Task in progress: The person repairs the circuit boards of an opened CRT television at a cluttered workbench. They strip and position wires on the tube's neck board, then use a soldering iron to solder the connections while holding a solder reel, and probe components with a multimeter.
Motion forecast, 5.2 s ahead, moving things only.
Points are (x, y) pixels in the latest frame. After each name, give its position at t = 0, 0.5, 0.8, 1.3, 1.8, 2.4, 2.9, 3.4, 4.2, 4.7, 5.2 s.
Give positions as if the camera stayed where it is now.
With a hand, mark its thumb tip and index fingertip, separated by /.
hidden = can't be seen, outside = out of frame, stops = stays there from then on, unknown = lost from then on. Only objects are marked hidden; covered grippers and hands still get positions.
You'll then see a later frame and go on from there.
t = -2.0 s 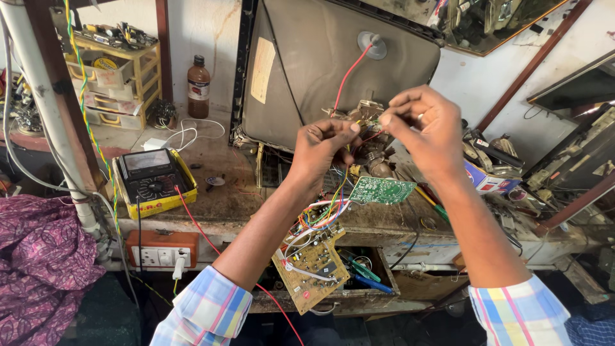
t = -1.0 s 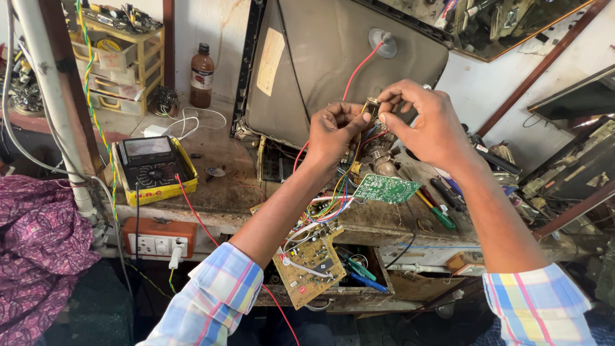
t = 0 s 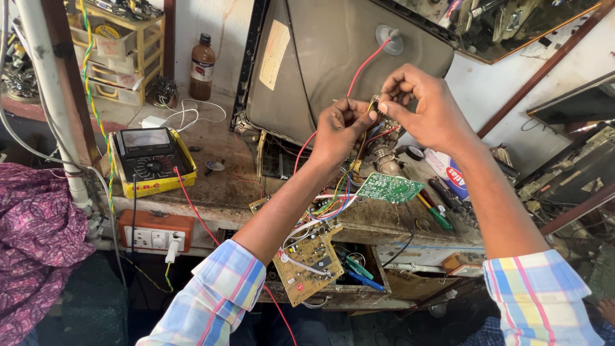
thin yellow wire: (363, 144) (335, 152) (340, 156) (347, 158) (347, 152) (346, 146) (350, 145) (351, 147) (359, 169) (361, 162) (361, 162)
small white hand tool: hidden hidden hidden hidden (397, 98) (398, 92) (407, 92) (404, 95) (419, 113) (423, 108) (428, 103)
left hand: (374, 113)/(369, 113) (347, 121)/(343, 119) (351, 127)/(347, 124) (360, 130)/(354, 127) (356, 125)/(349, 124) (357, 118)/(348, 117) (359, 120)/(351, 117) (362, 122)/(355, 120) (372, 140)/(364, 139) (378, 132)/(370, 130) (375, 132)/(366, 129)
right hand: (382, 108)/(386, 94) (358, 115)/(357, 103) (366, 131)/(357, 117) (370, 132)/(367, 125) (367, 125)/(364, 120) (369, 122)/(366, 117) (370, 121)/(371, 117) (371, 128)/(373, 123) (384, 149)/(380, 141) (382, 130)/(382, 135) (389, 136)/(387, 129)

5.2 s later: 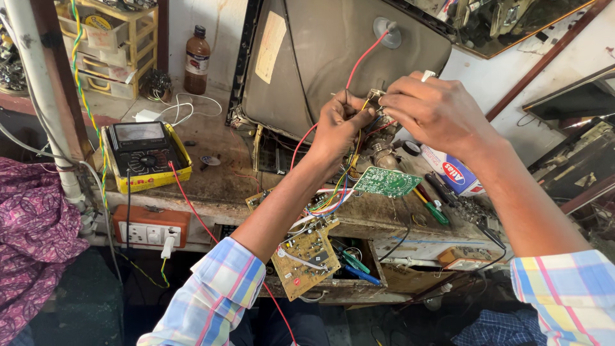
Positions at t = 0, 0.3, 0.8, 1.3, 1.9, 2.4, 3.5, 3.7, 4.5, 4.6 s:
thin yellow wire: (359, 140) (371, 142) (374, 141) (378, 143) (376, 142) (372, 142) (365, 146) (365, 142) (378, 150) (378, 150)
small white hand tool: (428, 76) (433, 78) (442, 82) (441, 85) (439, 87) hidden (433, 90) (431, 89) hidden hidden
left hand: (374, 110)/(365, 108) (386, 112)/(377, 110) (388, 111)/(379, 110) (394, 113)/(386, 112) (389, 113)/(381, 112) (386, 114)/(378, 113) (377, 119)/(372, 118) (378, 115)/(375, 113) (393, 124)/(390, 124) (394, 123)/(390, 123)
right hand: (388, 111)/(386, 104) (401, 112)/(404, 113) (405, 116)/(403, 108) (408, 109)/(406, 111) (404, 114)/(406, 110) (397, 113)/(402, 115) (396, 118)/(398, 113) (394, 116)/(396, 111) (408, 119)/(409, 114) (408, 119)/(408, 113)

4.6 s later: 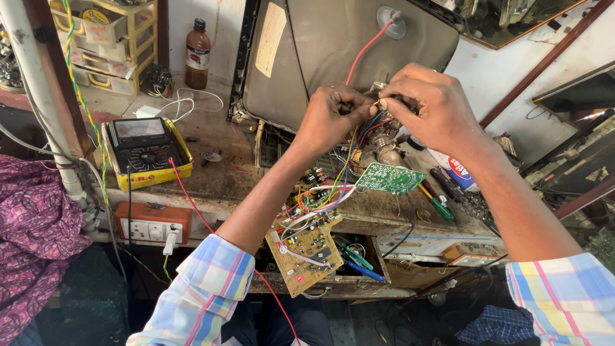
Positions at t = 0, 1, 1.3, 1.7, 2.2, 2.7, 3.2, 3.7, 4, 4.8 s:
thin yellow wire: (355, 138) (345, 127) (338, 126) (331, 126) (332, 128) (332, 143) (338, 147) (332, 148) (329, 153) (316, 162)
left hand: (373, 108)/(370, 108) (363, 95)/(360, 96) (358, 95)/(357, 93) (352, 95)/(353, 90) (350, 96)/(350, 90) (353, 101)/(349, 98) (356, 105)/(353, 98) (351, 108)/(347, 103) (348, 111)/(344, 105) (337, 118)/(335, 112)
right hand: (385, 102)/(385, 94) (376, 87)/(371, 73) (370, 86)/(366, 73) (361, 85)/(360, 72) (359, 87)/(360, 78) (360, 91)/(363, 80) (370, 95)/(368, 86) (358, 109)/(357, 102) (359, 108)/(362, 106) (350, 119)/(350, 113)

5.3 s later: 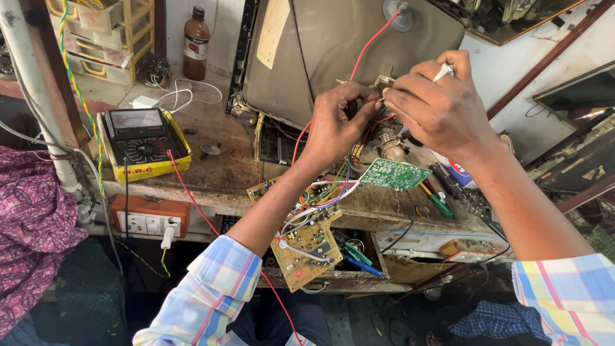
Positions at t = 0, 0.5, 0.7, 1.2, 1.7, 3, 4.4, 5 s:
thin yellow wire: (351, 154) (349, 158) (350, 159) (340, 165) (342, 170) (350, 163) (346, 164) (342, 163)
small white hand tool: (443, 72) (428, 75) (429, 74) (431, 74) hidden (450, 74) (440, 80) (439, 70)
left hand: (378, 105)/(373, 101) (374, 109)/(371, 101) (374, 107)/(371, 101) (367, 111)/(363, 106) (369, 117)/(364, 109) (378, 111)/(373, 107) (373, 112)/(370, 105) (371, 108)/(366, 104)
right hand: (390, 102)/(392, 96) (385, 104)/(388, 110) (393, 100)/(391, 104) (382, 116)/(379, 103) (377, 107)/(379, 111) (400, 106)/(395, 96) (391, 111)/(393, 108) (393, 104)/(389, 93)

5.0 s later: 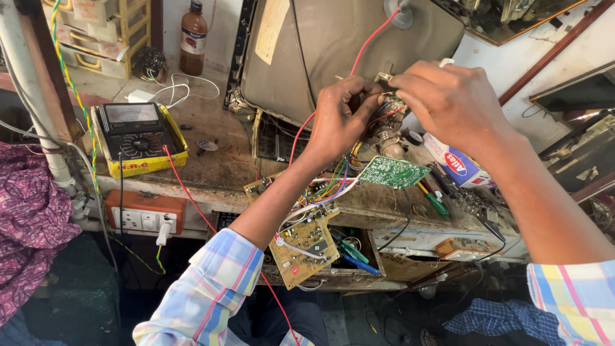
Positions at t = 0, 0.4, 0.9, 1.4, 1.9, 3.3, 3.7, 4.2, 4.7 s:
thin yellow wire: (350, 151) (358, 151) (351, 145) (360, 148) (356, 149) (373, 145) (371, 142) (363, 143) (362, 149)
small white hand tool: (446, 62) (445, 62) (444, 62) (443, 65) (443, 68) hidden (451, 72) (447, 73) (442, 74)
left hand: (378, 99)/(374, 95) (387, 99)/(382, 93) (378, 95)/(374, 90) (387, 99)/(384, 93) (382, 98)/(377, 92) (399, 96)/(396, 91) (398, 94)/(394, 92) (388, 95)/(383, 92) (389, 102)/(387, 96)
right hand: (401, 94)/(397, 84) (403, 95)/(403, 96) (401, 92)/(402, 82) (404, 92)/(406, 92) (402, 94)/(401, 86) (420, 83)/(416, 83) (409, 93)/(415, 90) (402, 92)/(402, 87) (408, 101)/(401, 95)

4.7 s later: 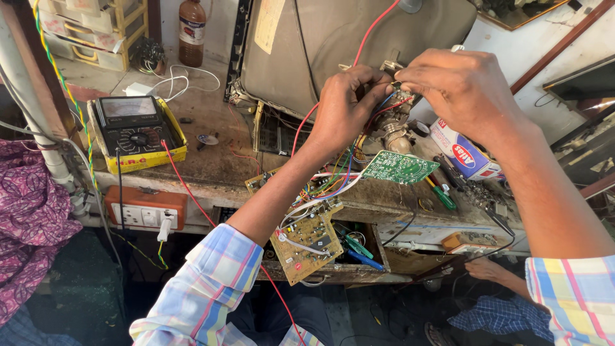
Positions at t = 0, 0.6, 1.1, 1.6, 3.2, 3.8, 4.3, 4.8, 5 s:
thin yellow wire: (355, 147) (356, 152) (351, 155) (352, 161) (355, 155) (393, 152) (370, 149) (353, 147) (359, 161)
left hand: (388, 88)/(386, 80) (393, 90)/(390, 83) (389, 91)/(386, 83) (392, 95)/(390, 86) (396, 90)/(392, 83) (421, 93)/(419, 89) unknown
right hand: (412, 86)/(403, 78) (415, 88)/(406, 80) (412, 91)/(405, 79) (414, 93)/(408, 84) (407, 86)/(406, 82) (434, 89)/(432, 90) (419, 165)/(420, 154) (411, 199)/(419, 185) (406, 203)/(416, 189)

